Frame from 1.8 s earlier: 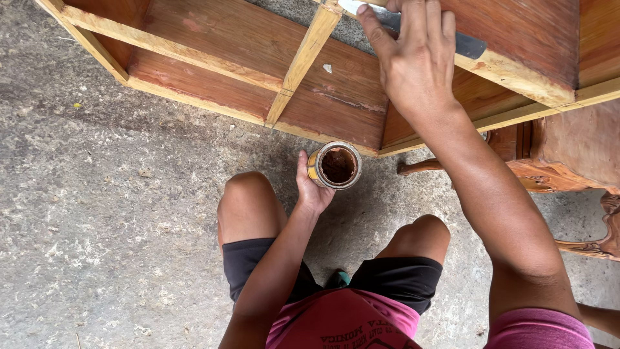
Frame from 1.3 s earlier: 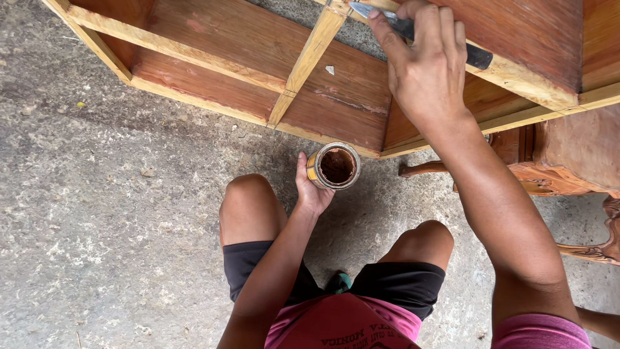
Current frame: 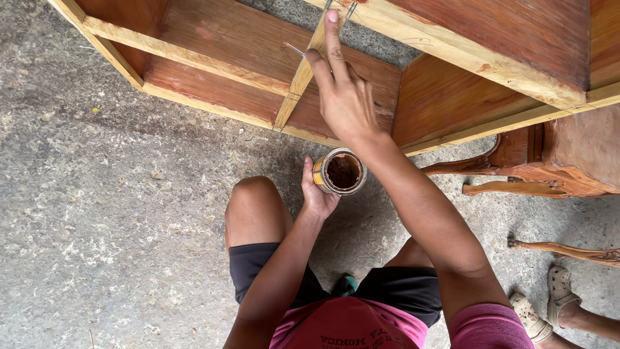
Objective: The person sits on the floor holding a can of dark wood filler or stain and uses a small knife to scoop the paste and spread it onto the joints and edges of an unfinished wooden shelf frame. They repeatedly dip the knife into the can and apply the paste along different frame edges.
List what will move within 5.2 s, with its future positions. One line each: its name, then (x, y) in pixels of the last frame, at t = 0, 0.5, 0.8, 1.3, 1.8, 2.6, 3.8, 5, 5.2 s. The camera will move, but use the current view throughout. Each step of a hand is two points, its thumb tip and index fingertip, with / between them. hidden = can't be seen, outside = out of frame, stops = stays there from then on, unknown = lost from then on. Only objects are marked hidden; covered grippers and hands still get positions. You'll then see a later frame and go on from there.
yellow and brown wood filler can: (340, 173) (342, 174) (344, 172) (344, 172) (343, 172) (344, 171) (338, 170) (326, 164) (325, 171)
small black-handled knife: (308, 58) (300, 56) (396, 43) (398, 40) (396, 27) (408, 34) (411, 28) (368, 172) (386, 189)
left hand: (305, 158)/(339, 154) (306, 159)/(339, 156) (307, 159)/(338, 154) (307, 159)/(339, 154) (307, 159)/(338, 153) (306, 158)/(339, 152) (301, 158)/(333, 151) (290, 158)/(319, 149) (293, 161)/(317, 156)
right hand: (338, 70)/(320, 52) (329, 69)/(310, 54) (385, 45)/(375, 34) (385, 36)/(372, 21) (381, 40)/(366, 22) (387, 35)/(373, 20) (386, 35)/(372, 14) (376, 186)/(350, 169) (397, 203)/(373, 184)

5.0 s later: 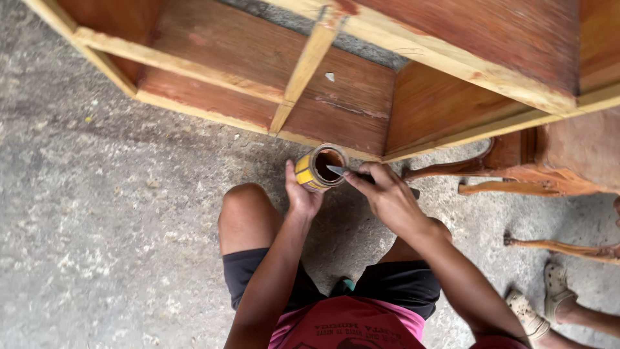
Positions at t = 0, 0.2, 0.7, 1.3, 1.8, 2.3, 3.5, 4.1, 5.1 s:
yellow and brown wood filler can: (322, 169) (320, 175) (299, 175) (303, 183) (304, 183) (300, 184) (306, 198) (305, 202) (312, 188)
small black-handled knife: (363, 177) (382, 193) (379, 197) (550, 106) (532, 103) (551, 121) (378, 231) (344, 205) (373, 204)
left hand: (285, 163)/(315, 153) (288, 166)/(313, 160) (278, 167)/(304, 165) (279, 174)/(303, 172) (281, 173)/(304, 171) (277, 174)/(300, 172) (287, 173)/(317, 173) (295, 177)/(324, 180) (292, 178)/(315, 180)
right hand: (371, 191)/(345, 175) (392, 207)/(369, 189) (378, 202)/(380, 190) (552, 107)/(558, 112) (537, 103)/(545, 106) (543, 124)/(548, 126) (383, 235)/(384, 229) (345, 218)/(351, 216) (381, 213)/(375, 206)

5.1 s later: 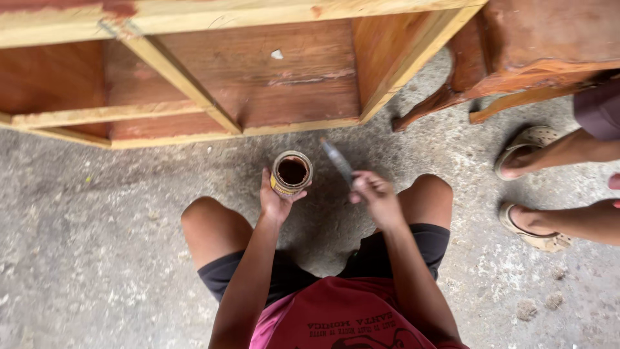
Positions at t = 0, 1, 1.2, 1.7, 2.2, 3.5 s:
yellow and brown wood filler can: (292, 174) (314, 195) (311, 194) (311, 194) (311, 194) (295, 180)
small black-handled knife: (347, 173) (334, 185) (335, 184) (348, 175) (336, 179) (389, 160)
round metal can lid: hidden hidden (297, 183) (314, 186) (300, 187) (290, 173)
left hand: (265, 172)/(289, 166) (304, 178)/(303, 178) (307, 176)/(298, 169) (327, 205)/(325, 182) (312, 199)/(308, 177) (301, 190)/(292, 154)
right hand: (356, 179)/(351, 173) (333, 188)/(334, 185) (335, 187)/(338, 183) (348, 182)/(348, 178) (336, 189)/(335, 183) (384, 166)/(384, 158)

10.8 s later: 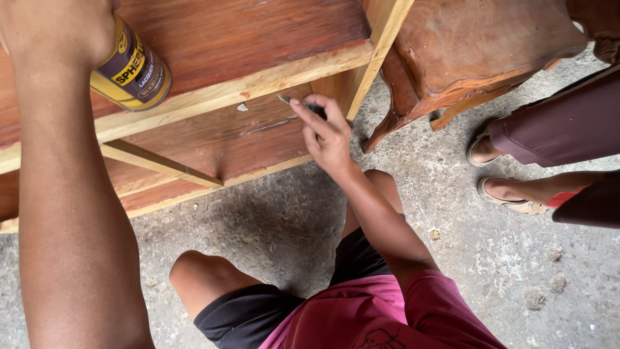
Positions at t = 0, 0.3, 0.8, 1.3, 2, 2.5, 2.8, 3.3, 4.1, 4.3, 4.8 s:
yellow and brown wood filler can: (130, 68) (121, 70) (107, 71) (108, 71) (122, 59) (106, 62) (91, 72) (271, 210) (279, 228) stops
small black-handled knife: (308, 107) (344, 107) (373, 82) (390, 84) (380, 112) (389, 98) (384, 83) (384, 83) (307, 219) (302, 224) (319, 227)
round metal can lid: hidden hidden hidden hidden hidden (56, 41) (37, 65) (250, 213) (271, 223) (259, 230) (264, 230)
left hand: (108, 1)/(97, 6) outside/(104, 8) outside/(96, 2) outside/(101, 0) outside (100, 79)/(40, 21) (88, 101)/(3, 45) (272, 220)/(241, 196) (287, 222)/(262, 216) (275, 223)/(248, 225) (283, 222)/(248, 227)
right hand: (310, 115)/(297, 99) (342, 113)/(343, 95) (368, 92)/(374, 71) (386, 95)/(387, 74) (382, 116)/(376, 98) (386, 112)/(386, 95) (387, 85)/(383, 65) (393, 90)/(381, 72) (311, 221)/(302, 213) (311, 229)/(300, 223) (331, 234)/(319, 226)

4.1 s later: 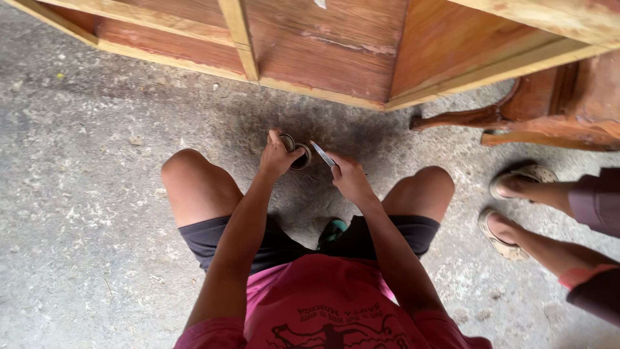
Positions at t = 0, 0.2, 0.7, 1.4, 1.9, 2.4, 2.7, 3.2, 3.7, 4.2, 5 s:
small black-handled knife: (329, 162) (317, 163) (334, 175) (323, 151) (318, 154) (319, 171) (318, 168) (319, 152) (335, 156) (342, 160) (308, 153)
round metal can lid: (285, 144) (268, 145) (272, 148) (271, 147) (270, 147) (271, 152) (273, 154) (285, 148) (295, 152) (293, 152) (273, 155)
left hand: (301, 152)/(278, 132) (289, 146)/(259, 134) (295, 149)/(257, 135) (297, 153)/(263, 129) (292, 153)/(261, 133) (293, 158)/(258, 137) (297, 159)/(261, 141) (300, 160)/(277, 129) (304, 171)/(295, 130) (299, 169)/(292, 136) (291, 168)/(279, 145)
right hand: (333, 166)/(328, 153) (323, 172)/(315, 161) (342, 187)/(334, 173) (332, 156)/(329, 150) (326, 160)/(323, 154) (322, 176)/(317, 169) (330, 176)/(327, 169) (324, 157)/(325, 153) (344, 161)/(346, 157) (350, 164)/(349, 160) (314, 161)/(311, 154)

